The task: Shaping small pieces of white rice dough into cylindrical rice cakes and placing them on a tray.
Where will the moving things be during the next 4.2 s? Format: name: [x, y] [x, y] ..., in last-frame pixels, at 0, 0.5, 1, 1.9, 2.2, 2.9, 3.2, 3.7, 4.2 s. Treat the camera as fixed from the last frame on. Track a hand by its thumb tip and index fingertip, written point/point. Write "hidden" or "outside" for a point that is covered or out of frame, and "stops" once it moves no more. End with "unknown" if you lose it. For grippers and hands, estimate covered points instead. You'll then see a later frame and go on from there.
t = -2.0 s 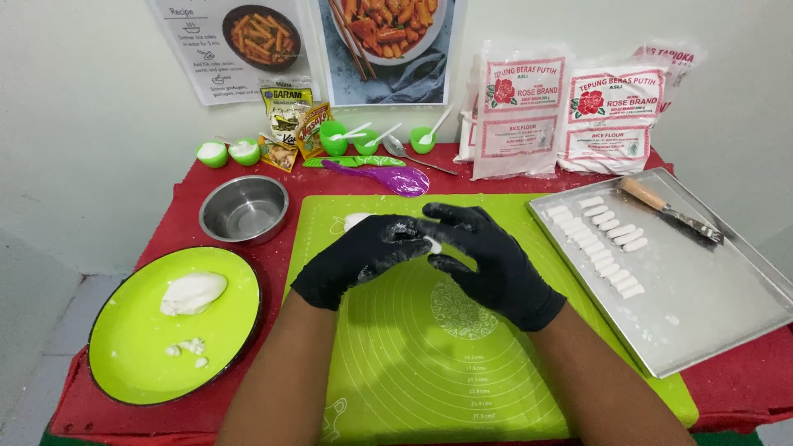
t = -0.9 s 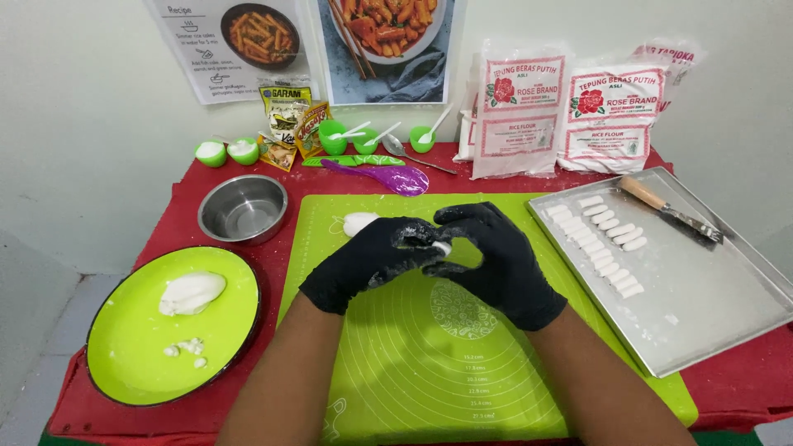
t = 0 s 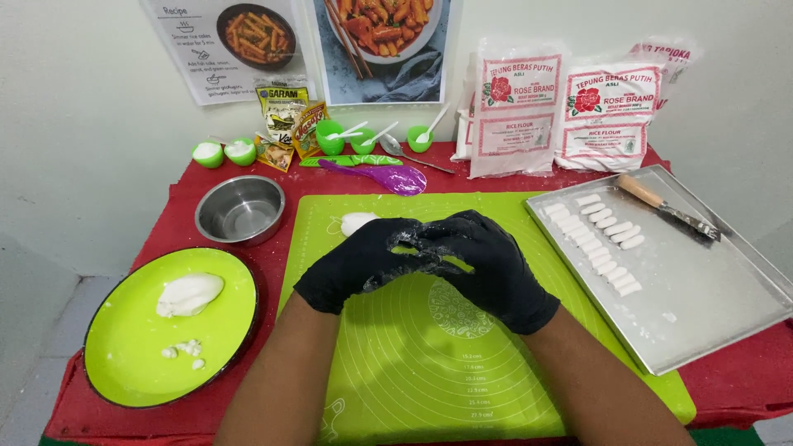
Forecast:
small white rice dough piece: hidden hidden hidden [440, 260] [445, 281] [467, 309] [476, 321] hidden hidden
left hand: [431, 261]/[432, 235] [431, 259]/[429, 237] [437, 260]/[436, 235] [389, 186]/[390, 188] [318, 162]/[331, 156] [318, 175]/[339, 175] [324, 182]/[343, 180] [326, 184]/[344, 180] [334, 176]/[343, 176]
right hand: [419, 262]/[424, 248] [425, 252]/[423, 241] [424, 253]/[424, 247] [437, 268]/[439, 252] [445, 289]/[443, 269] [442, 353]/[432, 286] [494, 392]/[477, 337] [444, 378]/[433, 303] [399, 336]/[385, 269]

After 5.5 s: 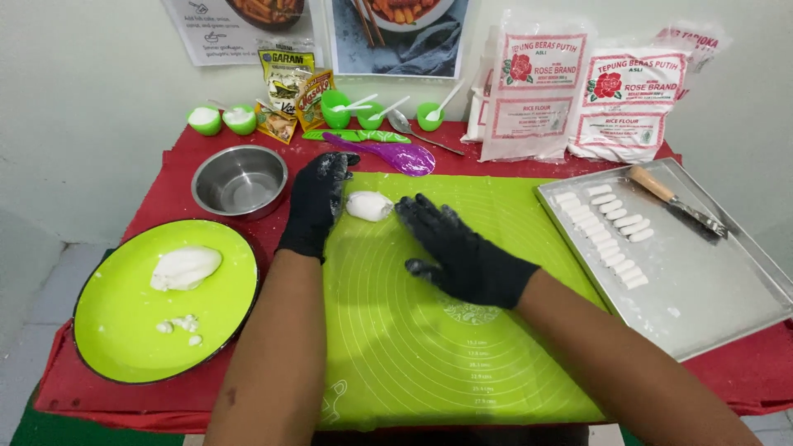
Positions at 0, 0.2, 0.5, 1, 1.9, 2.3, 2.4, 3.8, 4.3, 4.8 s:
small white rice dough piece: hidden [440, 267] [466, 292] [471, 297] [480, 305] [481, 316] [494, 310] [653, 241] stops
left hand: [345, 151]/[353, 150] [345, 148]/[347, 150] [339, 169]/[358, 160] [340, 165]/[359, 161] [341, 164]/[358, 161] [339, 165]/[359, 160] [339, 169]/[359, 161] stops
right hand: [406, 269]/[401, 213] [433, 282]/[418, 226] [494, 368]/[467, 309] [465, 377]/[455, 296] [501, 381]/[477, 318] [508, 330]/[477, 310] [499, 332]/[457, 313] [669, 242]/[666, 222] [667, 247]/[664, 224] [675, 246]/[670, 227]

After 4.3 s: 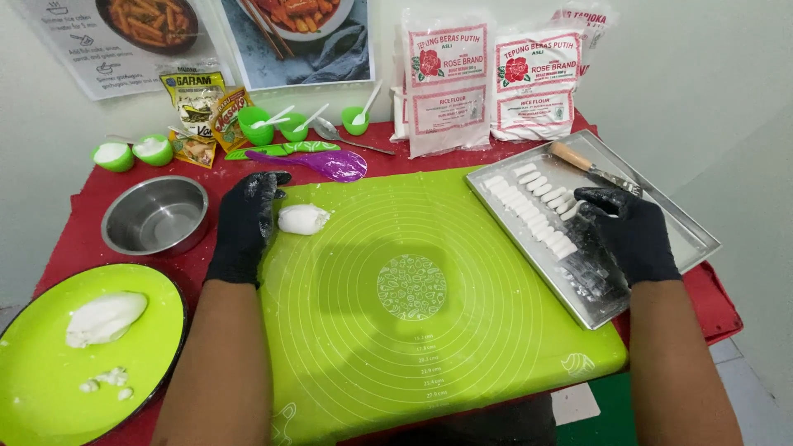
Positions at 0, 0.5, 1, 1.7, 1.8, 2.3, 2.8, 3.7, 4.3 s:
right hand: [585, 213]/[579, 193] [593, 211]/[587, 195] [601, 217]/[585, 197] [585, 217]/[591, 199] [597, 215]/[594, 199] [589, 216]/[582, 201] [584, 217]/[586, 203] [594, 217]/[584, 199] [595, 205]/[589, 185]

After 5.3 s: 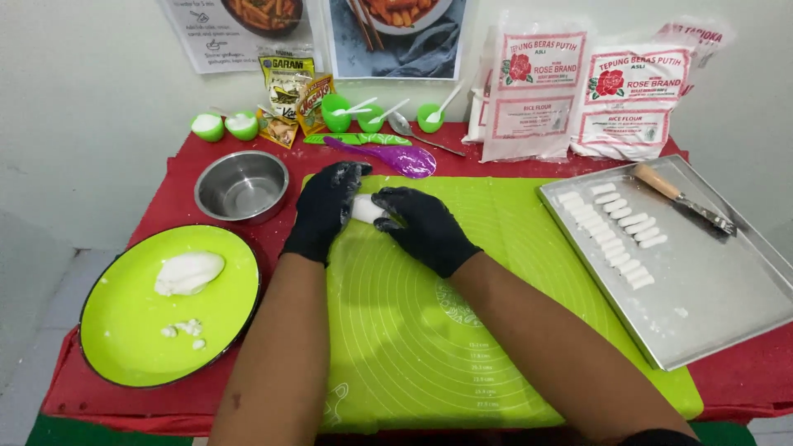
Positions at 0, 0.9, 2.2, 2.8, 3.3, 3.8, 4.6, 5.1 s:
right hand: [376, 222]/[377, 195] [385, 215]/[384, 198] [390, 209]/[386, 198] [390, 212]/[385, 203] [392, 213]/[388, 202] [391, 211]/[387, 209] [400, 203]/[399, 186] [395, 210]/[393, 199]

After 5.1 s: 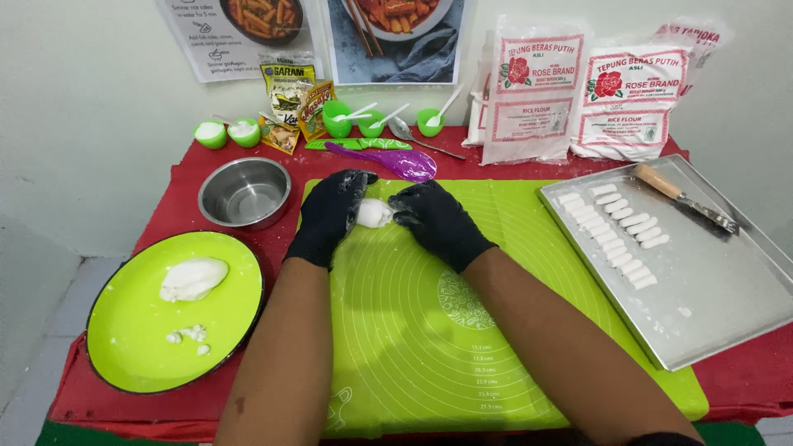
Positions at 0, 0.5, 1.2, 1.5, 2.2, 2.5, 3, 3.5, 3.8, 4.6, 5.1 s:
small white rice dough piece: hidden hidden hidden [408, 210] [405, 226] [404, 233] [402, 247] [444, 181] [440, 208] [432, 266] [435, 252]
right hand: [396, 215]/[394, 204] [401, 212]/[397, 210] [406, 209]/[403, 206] [415, 215]/[407, 202] [406, 218]/[403, 213] [396, 242]/[396, 237] [396, 255]/[398, 247] [431, 200]/[432, 170] [451, 193]/[449, 184] [426, 278]/[430, 266] [423, 267]/[425, 252]

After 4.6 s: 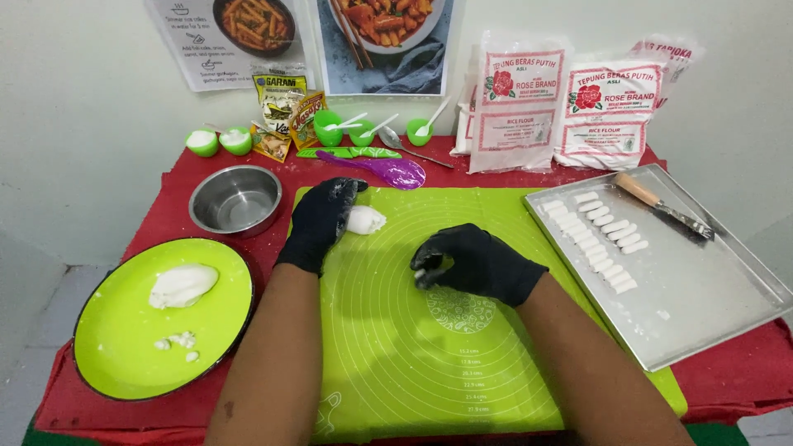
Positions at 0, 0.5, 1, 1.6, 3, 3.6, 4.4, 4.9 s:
small white rice dough piece: [420, 273] [423, 259] [412, 248] hidden hidden [428, 234] [430, 229] [432, 226]
left hand: [361, 188]/[355, 177] [358, 190]/[354, 177] [358, 190]/[354, 177] [357, 188]/[353, 177] [359, 187]/[355, 178] [356, 174]/[354, 169] [430, 218]/[425, 209] [443, 232]/[436, 213]
right hand: [414, 284]/[418, 272] [412, 273]/[413, 259] [419, 251]/[409, 243] [415, 270]/[409, 264] [434, 233]/[423, 224] [430, 238]/[419, 226] [435, 223]/[433, 204] [424, 236]/[429, 203]

